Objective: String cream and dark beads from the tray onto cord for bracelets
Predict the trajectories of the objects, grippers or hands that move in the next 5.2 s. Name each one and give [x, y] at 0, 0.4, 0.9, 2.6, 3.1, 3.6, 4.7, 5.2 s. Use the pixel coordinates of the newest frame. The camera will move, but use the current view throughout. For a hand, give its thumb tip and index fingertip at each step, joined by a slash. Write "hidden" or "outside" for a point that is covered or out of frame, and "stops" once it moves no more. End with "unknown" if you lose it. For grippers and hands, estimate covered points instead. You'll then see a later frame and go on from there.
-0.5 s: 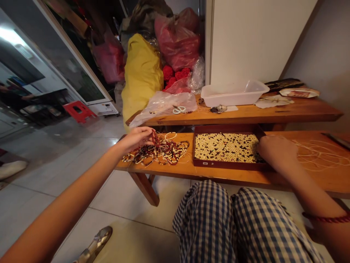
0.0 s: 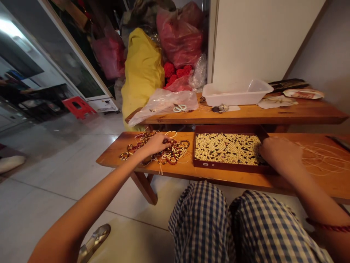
thin beading cord: hidden hidden hidden hidden hidden hidden [305, 152] [283, 128]
dark red bead bracelet: [167, 144] [168, 142] [171, 132] hidden hidden hidden hidden hidden
left hand: [170, 146]/[170, 144] [171, 138]/[169, 139] [170, 122]/[170, 125] unknown
right hand: [267, 144]/[269, 148] [267, 145]/[269, 147] [267, 144]/[269, 147] [268, 145]/[266, 147] [267, 145]/[266, 147] [265, 145]/[264, 147] outside outside/[327, 112]

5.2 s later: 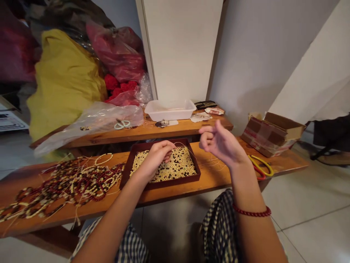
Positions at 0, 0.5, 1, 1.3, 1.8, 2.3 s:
thin beading cord: [183, 145] [160, 145] [168, 147] [178, 139] [172, 168] [184, 167]
left hand: [176, 146]/[175, 150] [157, 148]/[160, 152] [165, 147]/[166, 152] [157, 147]/[159, 153] [136, 179]/[133, 188] [83, 180]/[85, 179]
right hand: [212, 124]/[199, 133] [177, 133]/[172, 140] [183, 131]/[181, 136] [210, 126]/[207, 127] [186, 147]/[191, 154] [185, 150]/[191, 158]

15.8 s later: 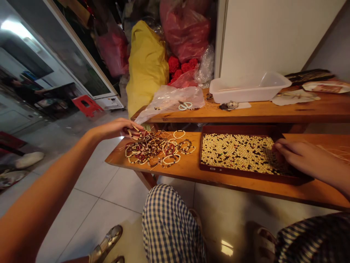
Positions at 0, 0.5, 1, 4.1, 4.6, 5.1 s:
left hand: [135, 128]/[143, 130] [139, 132]/[138, 125] [157, 140]/[157, 139] [155, 133]/[154, 133] [142, 141]/[144, 137] [154, 141]/[148, 130]

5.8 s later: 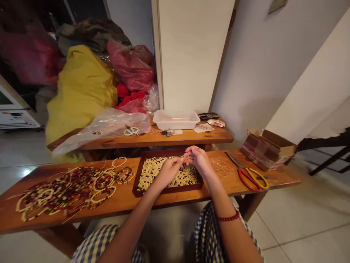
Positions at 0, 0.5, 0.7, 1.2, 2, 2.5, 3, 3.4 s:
thin beading cord: [184, 157] [176, 149] [177, 151] [179, 169] [188, 157] [194, 149] [174, 157] [179, 156]
small dark beads: hidden hidden hidden hidden hidden [158, 162] [168, 160] [162, 165]
left hand: [186, 159]/[182, 169] [159, 144]/[156, 154] [156, 147]/[152, 158] [151, 173]/[143, 181] [161, 179]/[164, 176] [165, 163]/[168, 163] [168, 158]/[170, 156] [168, 157]/[168, 156]
right hand: [190, 147]/[189, 152] [203, 144]/[200, 144] [210, 142]/[206, 144] [194, 160]/[197, 168] unknown

